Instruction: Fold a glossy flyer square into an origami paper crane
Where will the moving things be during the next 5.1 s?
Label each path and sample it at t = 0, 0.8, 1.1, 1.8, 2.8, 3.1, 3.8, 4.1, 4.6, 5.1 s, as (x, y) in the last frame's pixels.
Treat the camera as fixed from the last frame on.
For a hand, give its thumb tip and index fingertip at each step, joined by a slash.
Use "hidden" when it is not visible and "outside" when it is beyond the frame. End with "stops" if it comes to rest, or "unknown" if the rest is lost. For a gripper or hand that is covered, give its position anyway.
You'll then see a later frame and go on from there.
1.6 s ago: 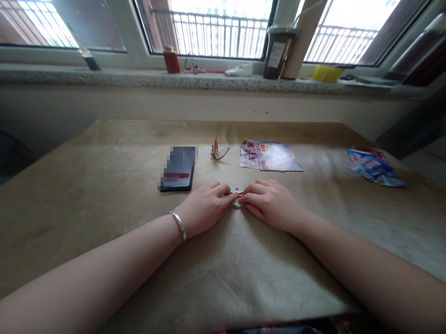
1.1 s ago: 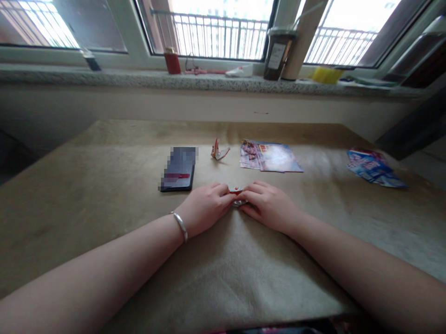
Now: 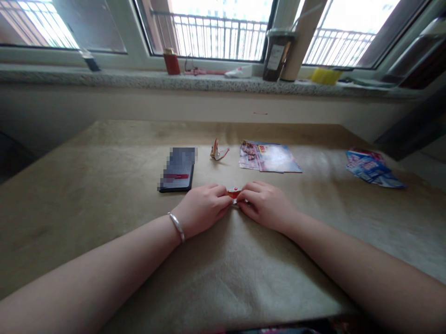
left hand: (229, 205)/(227, 205) (228, 207)/(231, 206) (226, 208)/(232, 206) (230, 211)/(229, 212) (232, 209)/(239, 204) (232, 208)/(238, 204) (230, 206)/(240, 204) (231, 208)/(240, 204) (229, 209)/(240, 204) (227, 208)/(238, 207)
right hand: (240, 204)/(239, 203) (243, 200)/(247, 204) (243, 200)/(247, 203) (244, 205)/(242, 205) (244, 198)/(249, 201) (244, 199)/(250, 201) (246, 201)/(243, 202) (248, 204)/(248, 207) (251, 204)/(251, 206) (255, 205)/(253, 208)

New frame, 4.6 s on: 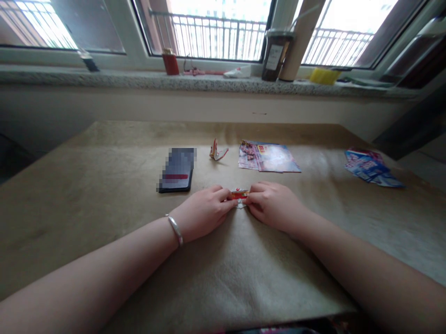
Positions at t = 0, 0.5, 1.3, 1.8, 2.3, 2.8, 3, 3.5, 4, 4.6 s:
partly folded red and white flyer paper: (239, 197) (240, 198) (239, 199) (238, 199) (237, 199) (236, 199) (236, 200) (236, 204) stops
left hand: (228, 210)/(239, 205) (226, 208)/(236, 207) (224, 210)/(230, 212) (224, 208)/(230, 209) (227, 208)/(232, 205) (227, 207)/(236, 198) (227, 207)/(237, 198) (230, 205)/(237, 204) (233, 202)/(234, 202) (228, 199)/(234, 198)
right hand: (249, 204)/(250, 206) (253, 205)/(252, 208) (254, 205)/(251, 209) (250, 204)/(247, 203) (247, 206)/(243, 204) (245, 206)/(242, 204) (245, 206)/(243, 205) (246, 204)/(242, 206) (244, 201)/(241, 201) (241, 197)/(239, 198)

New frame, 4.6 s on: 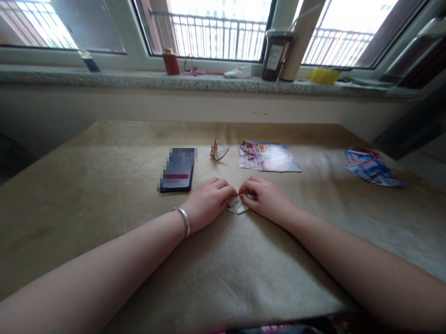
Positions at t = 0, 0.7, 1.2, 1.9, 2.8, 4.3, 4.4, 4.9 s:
left hand: (230, 198)/(235, 197) (233, 200)/(233, 198) (230, 204)/(233, 201) (234, 201)/(229, 203) (232, 202)/(229, 201) (230, 199)/(229, 200) (230, 198)/(230, 200) (235, 207)/(233, 199)
right hand: (243, 196)/(241, 197) (240, 201)/(242, 199) (241, 203)/(243, 200) (240, 203)/(242, 200) (244, 201)/(249, 203) (246, 203)/(242, 201) (246, 202)/(243, 202) (245, 198)/(245, 197)

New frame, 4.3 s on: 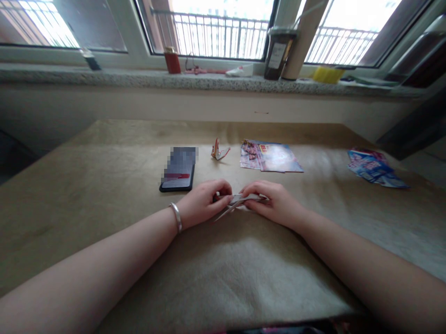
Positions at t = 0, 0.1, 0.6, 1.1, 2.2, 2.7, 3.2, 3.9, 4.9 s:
left hand: (231, 198)/(229, 199) (230, 198)/(231, 199) (235, 207)/(234, 199) (232, 199)/(232, 198) (232, 201)/(236, 191) (235, 205)/(237, 199) (232, 201)/(237, 200) stops
right hand: (247, 203)/(243, 201) (247, 201)/(244, 202) (247, 198)/(246, 196) (246, 200)/(245, 181) (246, 198)/(244, 193) (248, 198)/(246, 188) (243, 204)/(242, 201) stops

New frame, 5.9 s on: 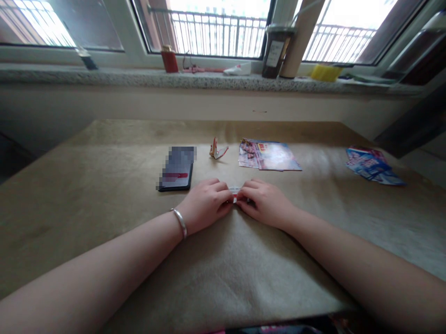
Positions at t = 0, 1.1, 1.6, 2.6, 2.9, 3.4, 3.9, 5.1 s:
right hand: (239, 203)/(240, 203) (239, 199)/(244, 201) (239, 199)/(244, 201) (244, 202)/(242, 204) (246, 203)/(243, 205) (249, 203)/(247, 205) (250, 204)/(248, 207) (254, 196)/(248, 196)

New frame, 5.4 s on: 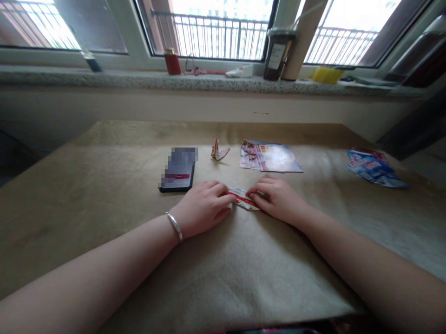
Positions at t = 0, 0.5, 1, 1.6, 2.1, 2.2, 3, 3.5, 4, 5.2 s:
right hand: (252, 196)/(248, 198) (250, 206)/(240, 205) (249, 197)/(246, 197) (247, 204)/(242, 200) (244, 207)/(241, 203) (242, 209)/(240, 205) (243, 208)/(243, 206) (243, 204)/(244, 203) (244, 201)/(247, 202) (244, 200)/(249, 201)

